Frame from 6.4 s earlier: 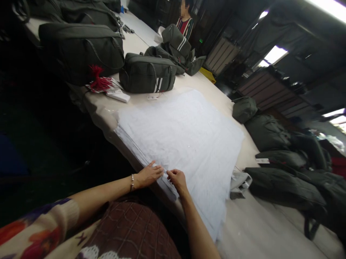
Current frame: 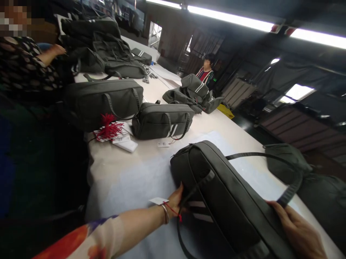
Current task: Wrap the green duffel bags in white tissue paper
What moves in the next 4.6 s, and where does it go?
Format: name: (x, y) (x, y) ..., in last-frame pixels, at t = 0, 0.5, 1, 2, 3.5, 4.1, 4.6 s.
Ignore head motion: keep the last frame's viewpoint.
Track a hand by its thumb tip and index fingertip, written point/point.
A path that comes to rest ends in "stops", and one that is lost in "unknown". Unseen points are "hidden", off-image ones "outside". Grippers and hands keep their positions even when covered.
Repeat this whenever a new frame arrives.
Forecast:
green duffel bag with white stripes: (227, 201) (222, 199) (213, 197) (227, 199) (227, 199) (227, 199) (223, 200)
right hand: (273, 205)/(268, 203) (256, 194)/(255, 197) (257, 196)/(259, 209) outside/(310, 251) unknown

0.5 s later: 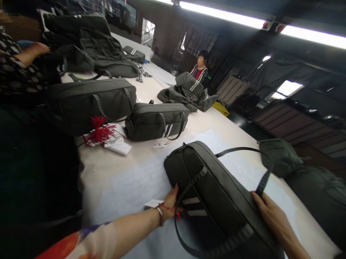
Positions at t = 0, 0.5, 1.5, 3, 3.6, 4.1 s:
green duffel bag with white stripes: (219, 201) (210, 199) (223, 201) (223, 201) (223, 201) (219, 203)
right hand: (252, 193)/(251, 195) (253, 194)/(255, 207) outside/(304, 247) unknown

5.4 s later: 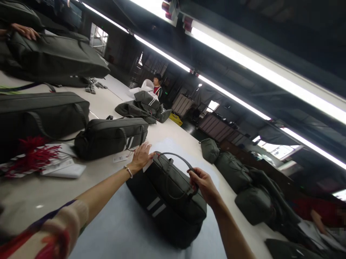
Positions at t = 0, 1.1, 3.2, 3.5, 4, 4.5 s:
green duffel bag with white stripes: (168, 198) (161, 195) hidden (154, 207) stops
white tissue paper sheet: (151, 223) (151, 223) (174, 173) (179, 167) (169, 192) (162, 191)
left hand: (154, 153)/(155, 151) (161, 223)/(162, 220) unknown
right hand: (190, 172)/(188, 174) (189, 178)/(192, 179) (197, 158)/(197, 159) (198, 167)/(196, 168) (199, 216)/(191, 208) (191, 226)/(187, 220)

